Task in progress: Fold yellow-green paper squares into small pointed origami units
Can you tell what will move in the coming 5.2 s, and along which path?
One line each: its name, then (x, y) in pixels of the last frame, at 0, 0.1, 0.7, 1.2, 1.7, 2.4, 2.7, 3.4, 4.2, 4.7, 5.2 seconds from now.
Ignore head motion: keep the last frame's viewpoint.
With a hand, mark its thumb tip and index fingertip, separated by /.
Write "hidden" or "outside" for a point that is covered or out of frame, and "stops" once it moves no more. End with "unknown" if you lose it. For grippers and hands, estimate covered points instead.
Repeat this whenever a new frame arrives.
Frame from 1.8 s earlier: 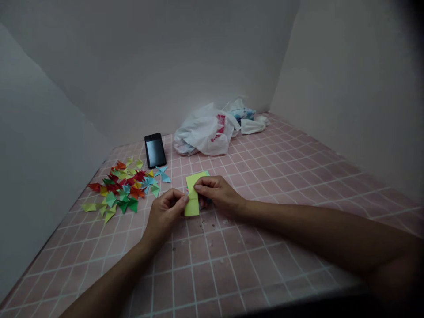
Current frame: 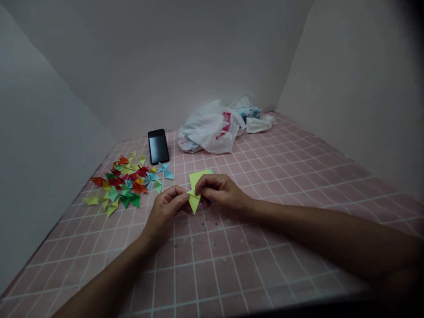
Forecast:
left hand: (191, 194)/(189, 200) (191, 193)/(190, 199) (189, 189)/(187, 199) (189, 188)/(189, 197) (190, 190)/(187, 196) (191, 191)/(181, 198) (191, 190)/(181, 198) (192, 192)/(181, 197) (195, 194)/(186, 200) stops
right hand: (201, 193)/(198, 196) (201, 194)/(198, 197) (199, 190)/(199, 186) (199, 187)/(202, 188) (199, 189)/(202, 190) (197, 190)/(199, 190) (197, 191)/(198, 189) (197, 190)/(199, 191) (196, 190)/(204, 195) (196, 186)/(204, 192) (193, 191)/(200, 195)

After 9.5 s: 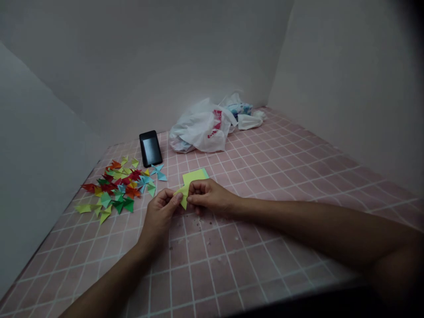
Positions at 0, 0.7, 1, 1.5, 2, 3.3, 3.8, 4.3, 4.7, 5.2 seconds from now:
right hand: (187, 201)/(191, 201) (186, 196)/(185, 194) (186, 197)/(185, 193) (190, 194)/(184, 198) (190, 200)/(183, 202) (192, 198)/(185, 199) (188, 185)/(190, 191) (186, 185)/(190, 194) (186, 196)/(191, 198) (181, 197)/(192, 200)

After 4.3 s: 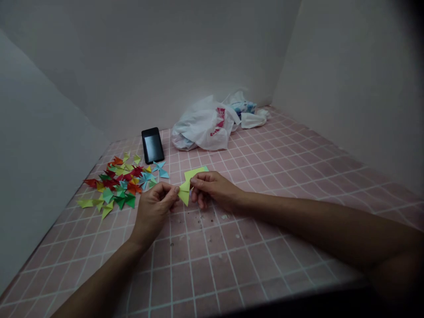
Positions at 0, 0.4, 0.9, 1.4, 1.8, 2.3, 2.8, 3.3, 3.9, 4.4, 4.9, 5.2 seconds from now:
folded yellow-green paper: (185, 192) (186, 191) (189, 193) (190, 194) (193, 199) (188, 194) (184, 193) (179, 194) (183, 198) stops
left hand: (180, 188)/(177, 197) (181, 189)/(179, 197) (182, 191)/(180, 201) (184, 192)/(181, 201) (187, 193)/(185, 202) (185, 191)/(183, 201) (180, 191)/(179, 199) (176, 194)/(178, 199) (181, 195)/(184, 202) (183, 195)/(183, 201) (185, 193)/(185, 202) (185, 192)/(186, 200)
right hand: (188, 182)/(192, 191) (188, 193)/(193, 195) (183, 194)/(194, 197) (185, 191)/(192, 190) (187, 188)/(194, 196) (187, 178)/(194, 195) (182, 190)/(191, 196) (176, 195)/(183, 199) (183, 202)/(188, 203) stops

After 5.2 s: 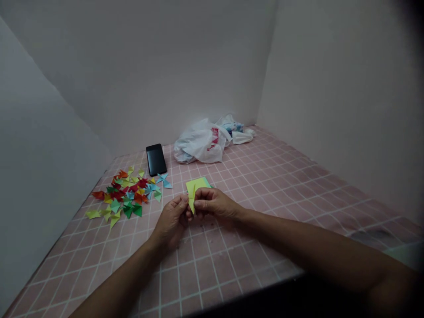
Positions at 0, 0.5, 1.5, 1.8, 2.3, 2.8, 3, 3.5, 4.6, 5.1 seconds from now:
left hand: (192, 196)/(192, 205) (192, 197)/(191, 203) (198, 203)/(196, 202) (198, 204)/(196, 201) (199, 205)/(193, 202) (200, 206)/(193, 204) (200, 207)/(194, 203) (199, 208)/(196, 204) (200, 205)/(194, 203) (194, 200)/(191, 193)
right hand: (192, 204)/(195, 205) (193, 207)/(196, 206) (198, 205)/(198, 205) (196, 198)/(199, 205) (196, 194)/(201, 208) (197, 192)/(200, 209) (198, 191)/(200, 209) (198, 190)/(199, 208) (197, 189)/(200, 206) (193, 203)/(195, 204)

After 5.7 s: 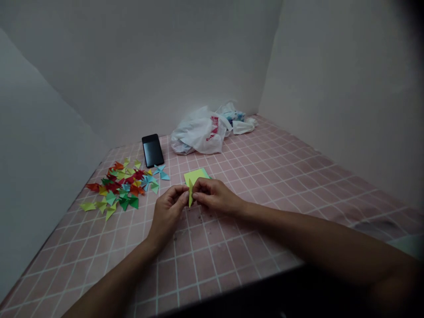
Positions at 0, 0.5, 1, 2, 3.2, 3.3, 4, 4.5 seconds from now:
left hand: (191, 193)/(190, 191) (189, 192)/(190, 190) (192, 195)/(189, 193) (191, 199)/(194, 203) (184, 188)/(189, 194) (187, 188)/(192, 199) (192, 192)/(194, 199) (192, 192)/(191, 201)
right hand: (193, 197)/(195, 198) (193, 195)/(196, 197) (188, 199)/(197, 199) (199, 198)/(198, 192) (202, 192)/(196, 188) (197, 195)/(189, 194) (196, 195)/(190, 192) (198, 192)/(193, 194)

